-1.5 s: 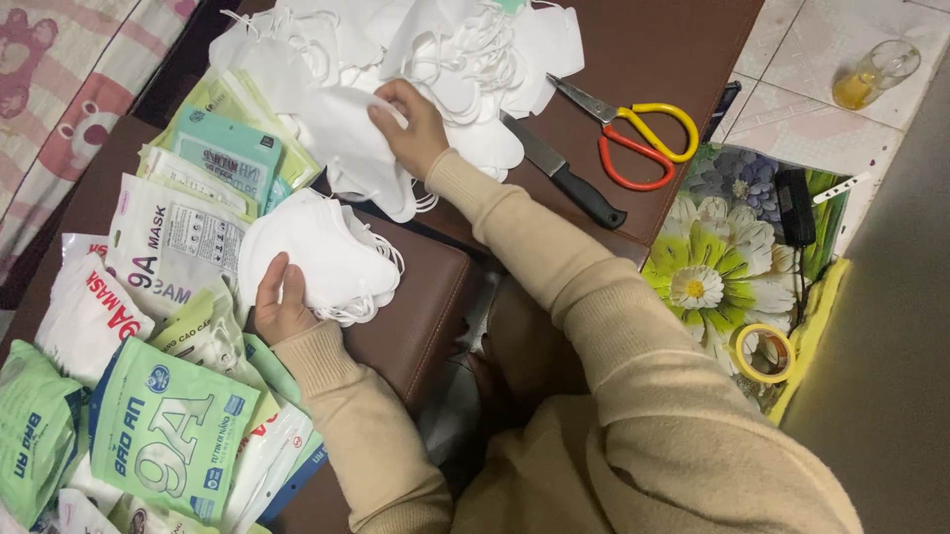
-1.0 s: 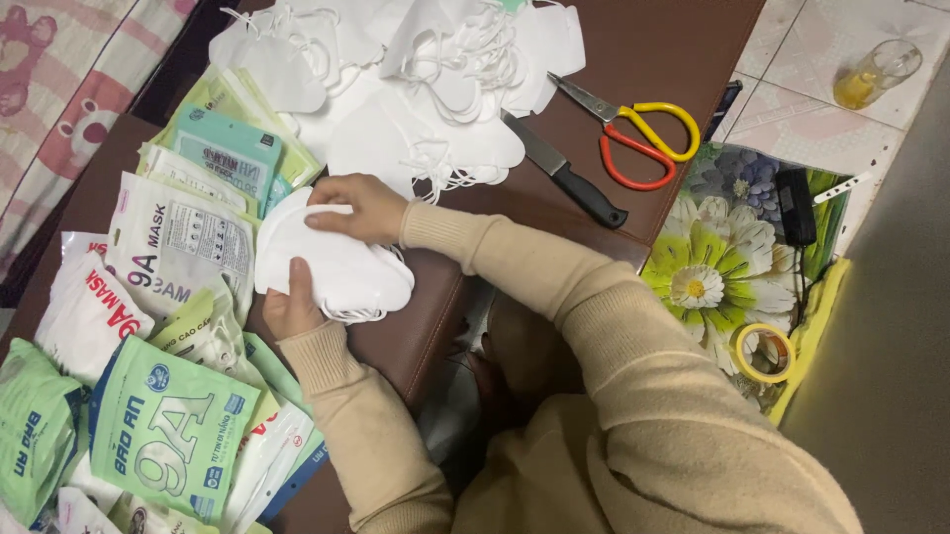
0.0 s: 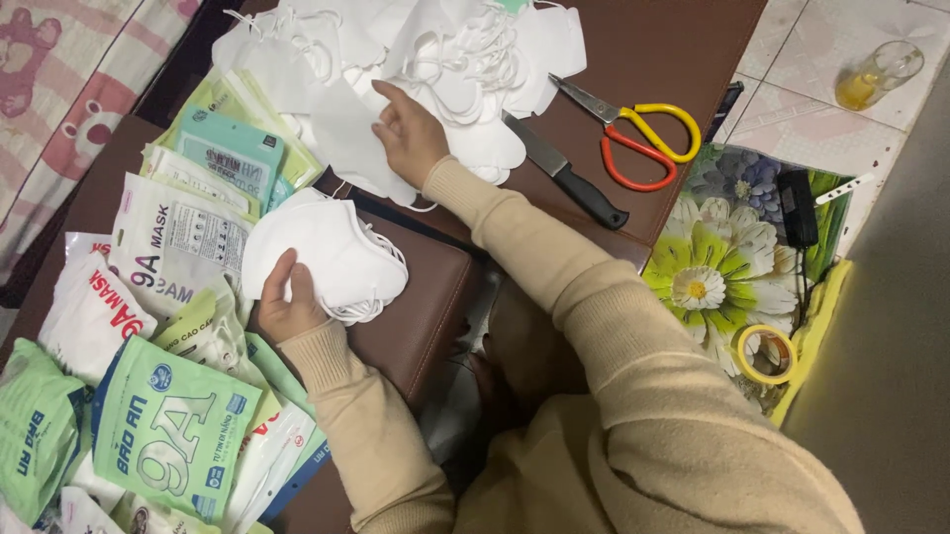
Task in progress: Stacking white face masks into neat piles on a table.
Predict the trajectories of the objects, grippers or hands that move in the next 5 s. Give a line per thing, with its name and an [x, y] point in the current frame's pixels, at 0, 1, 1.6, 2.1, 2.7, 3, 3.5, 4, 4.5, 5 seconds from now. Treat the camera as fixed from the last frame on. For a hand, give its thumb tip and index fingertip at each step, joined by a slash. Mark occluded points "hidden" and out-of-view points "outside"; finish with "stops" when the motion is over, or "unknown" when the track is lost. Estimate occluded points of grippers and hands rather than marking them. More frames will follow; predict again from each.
stack of white face masks: [322, 255] [311, 252] [314, 256] [320, 261] [329, 252] [325, 256] [330, 262] [336, 279] [297, 276] [287, 280]
white face mask: hidden [357, 140] [350, 126] [303, 249] [313, 241] [309, 241] [318, 216] [320, 218] hidden hidden
left hand: [300, 265]/[290, 254] [284, 265]/[256, 260] [286, 275]/[280, 258] [287, 250]/[282, 249] [295, 247]/[286, 243] [295, 249]/[284, 250] [266, 273]/[278, 258] [282, 277]/[271, 261] [228, 314]/[219, 306] [212, 323]/[220, 313]
right hand: [375, 126]/[371, 85] [380, 163]/[390, 124] [376, 122]/[384, 109] [314, 232]/[313, 212] [313, 219]/[316, 174] [325, 205]/[317, 172] [334, 168]/[337, 147] [335, 174]/[346, 161] [327, 213]/[334, 183] [334, 270]/[322, 192]

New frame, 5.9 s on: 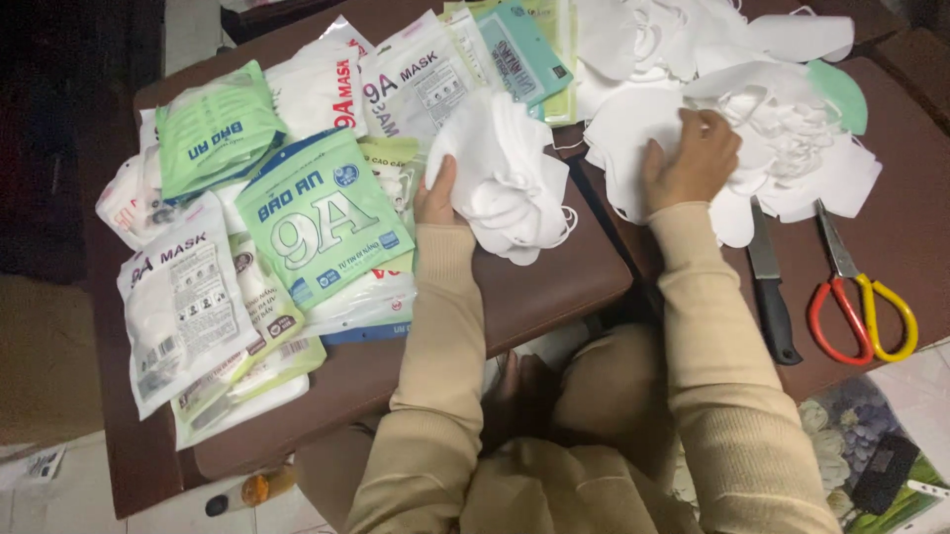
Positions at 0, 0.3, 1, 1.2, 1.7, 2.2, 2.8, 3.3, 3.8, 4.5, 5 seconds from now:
stack of white face masks: [499, 175] [488, 173] [489, 172] [511, 190] [530, 191] [546, 191] [528, 195] [528, 200] [531, 204] [527, 204] [518, 211]
white face mask: [631, 145] [643, 143] [608, 114] [595, 153] [601, 130] [543, 168] hidden hidden hidden hidden hidden
white face mask: hidden hidden hidden hidden hidden [648, 137] [648, 137] [638, 159] [642, 155] [628, 149] [544, 179]
left hand: [448, 153]/[445, 150] [442, 148]/[437, 144] [452, 155]/[444, 154] [484, 151]/[476, 151] [505, 154]/[500, 157] [535, 168]/[519, 157] [500, 182]/[514, 182] [497, 185]/[512, 180] [501, 189]/[513, 181] [503, 175]/[504, 176] [483, 167]/[496, 183]
right hand: [652, 146]/[680, 114] [529, 190]/[552, 142] [643, 94]/[659, 80] [615, 127]/[632, 112] [631, 110]/[641, 111] [571, 156]/[580, 154] [652, 153]/[687, 106] [665, 150]/[690, 133] [658, 169]/[673, 169] [623, 171]/[618, 166] [557, 185]/[554, 188]

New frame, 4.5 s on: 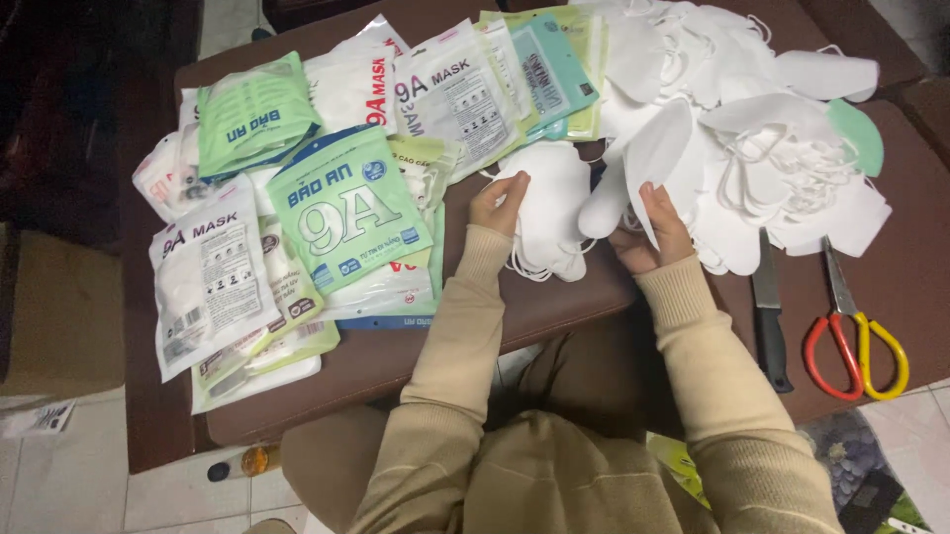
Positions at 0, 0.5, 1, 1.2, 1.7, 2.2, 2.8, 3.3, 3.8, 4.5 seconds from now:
stack of white face masks: [546, 208] [537, 213] [544, 208] [551, 219] [527, 210] [529, 197] [536, 206] [522, 192] [519, 194] [513, 194]
white face mask: [653, 163] [569, 184] [614, 157] [576, 180] [490, 167] [503, 164] [563, 166] hidden hidden hidden
white face mask: hidden hidden hidden hidden hidden hidden hidden [648, 169] [648, 169] [592, 153]
left hand: [526, 177]/[527, 179] [508, 168]/[519, 185] [526, 186]/[525, 169] [530, 177]/[528, 172] [453, 160]/[470, 154] [472, 165]/[472, 153] [488, 164]/[497, 157] [468, 163]/[475, 164] [466, 161]/[473, 167] [475, 171]/[470, 169]
right hand: [644, 184]/[640, 179] [579, 192]/[575, 194] [641, 175]/[636, 183] [605, 189]/[599, 193] [552, 221]/[586, 182] [584, 195]/[590, 190] [604, 177]/[610, 171] [552, 203]/[581, 169] [554, 199]/[577, 167] [629, 143]/[633, 123]

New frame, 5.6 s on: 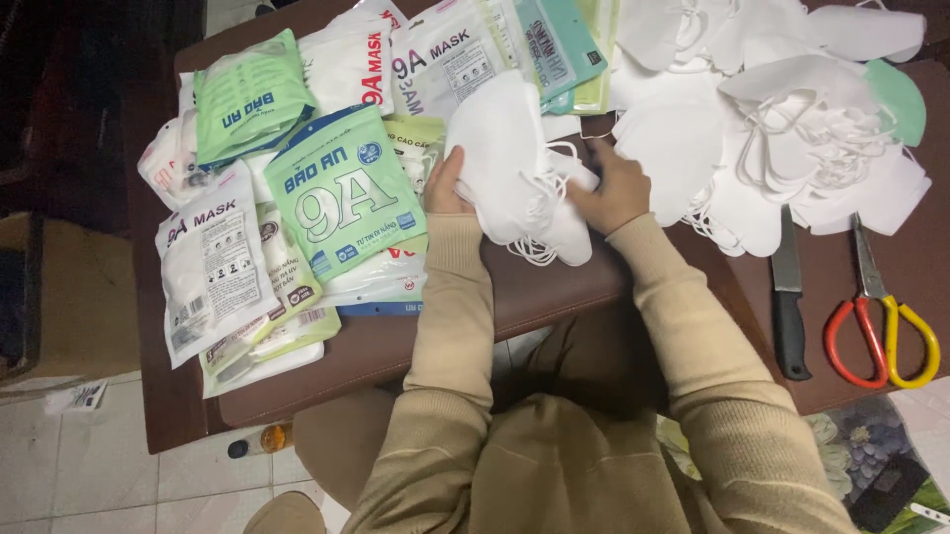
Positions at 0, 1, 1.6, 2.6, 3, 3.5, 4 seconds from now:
stack of white face masks: [520, 172] [533, 180] [542, 187] [533, 176] [541, 189] [537, 182] [538, 180]
white face mask: [668, 145] [634, 159] [553, 169] hidden hidden hidden hidden
white face mask: hidden hidden hidden [641, 133] [548, 177] hidden hidden
white face mask: hidden hidden hidden hidden hidden [637, 150] [634, 116]
left hand: [458, 145]/[461, 141] [498, 154]/[498, 155] [507, 141]/[512, 154] [500, 159]/[455, 117] [522, 160]/[509, 135] [514, 165]/[522, 151] [510, 143]/[520, 147]
right hand: [563, 182]/[586, 141] [689, 131]/[692, 121] [606, 147]/[604, 137] [682, 106]/[690, 103] [589, 143]/[596, 137] [678, 151]/[699, 137] [691, 108]/[698, 101]

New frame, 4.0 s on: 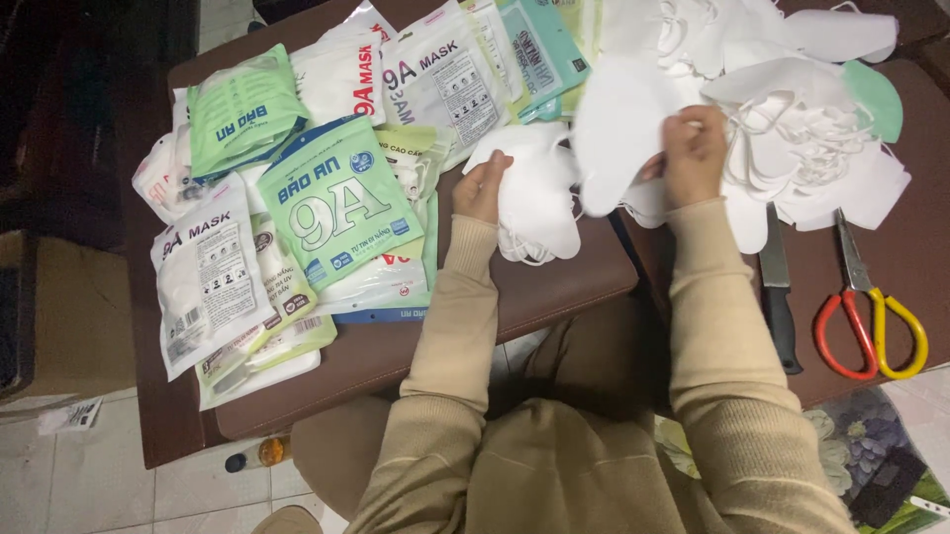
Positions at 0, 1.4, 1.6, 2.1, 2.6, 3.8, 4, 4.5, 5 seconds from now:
white face mask: hidden [615, 126] [539, 181] hidden hidden hidden hidden hidden hidden
white face mask: hidden hidden hidden [632, 153] [640, 123] hidden hidden hidden hidden
white face mask: hidden hidden hidden hidden hidden [658, 130] [614, 138] [537, 171] hidden
left hand: [501, 154]/[511, 158] [507, 158]/[515, 162] [520, 163]/[519, 167] [515, 176]/[521, 160] [506, 154]/[511, 156] [512, 172]/[519, 157] [518, 156]/[516, 155] [512, 162]/[515, 163] [510, 162]/[516, 169]
right hand: [675, 116]/[681, 110] [673, 104]/[675, 106] [576, 149]/[576, 146] [641, 155]/[695, 108] [667, 113]/[682, 137] [687, 114]/[706, 95] [650, 118]/[654, 108] [656, 138]/[692, 108] [661, 153]/[701, 131]

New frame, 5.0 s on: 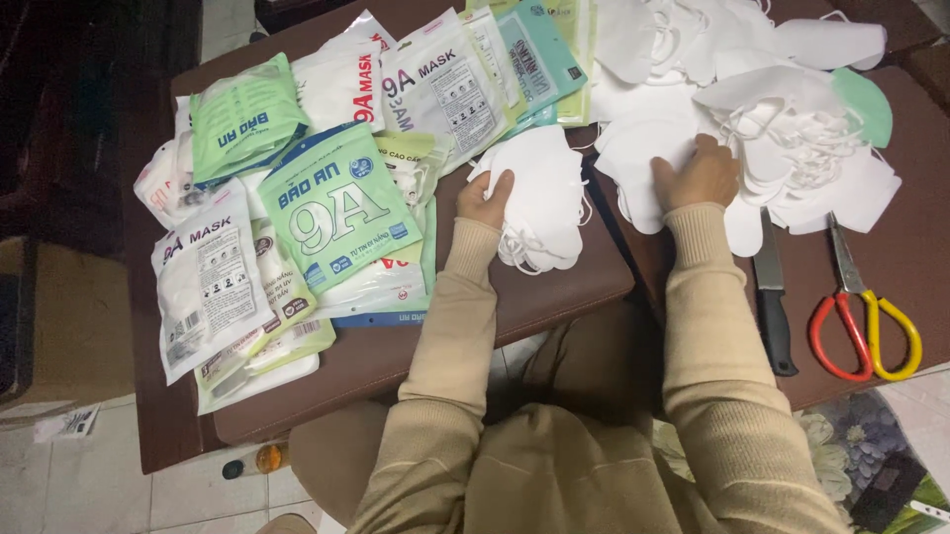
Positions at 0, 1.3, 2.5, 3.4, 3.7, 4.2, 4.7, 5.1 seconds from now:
stack of white face masks: [534, 197] [550, 201] [538, 195] [532, 190] [543, 207] [500, 173] [499, 176] [526, 200]
white face mask: [641, 156] [553, 190] hidden hidden hidden hidden hidden hidden
white face mask: hidden hidden hidden [654, 109] [563, 153] [468, 143] hidden hidden
left hand: [508, 172]/[514, 178] [509, 164]/[513, 168] [489, 164]/[497, 170] [501, 156]/[499, 161] [514, 154]/[512, 160] [424, 159]/[443, 147] [435, 160]/[446, 153] [505, 170]/[501, 167]
right hand: [657, 162]/[697, 141] [611, 145]/[614, 143] [601, 153]/[614, 154] [683, 114]/[684, 126] [611, 142]/[619, 158] [558, 180]/[594, 151] [525, 193]/[555, 140] [668, 162]/[731, 116]

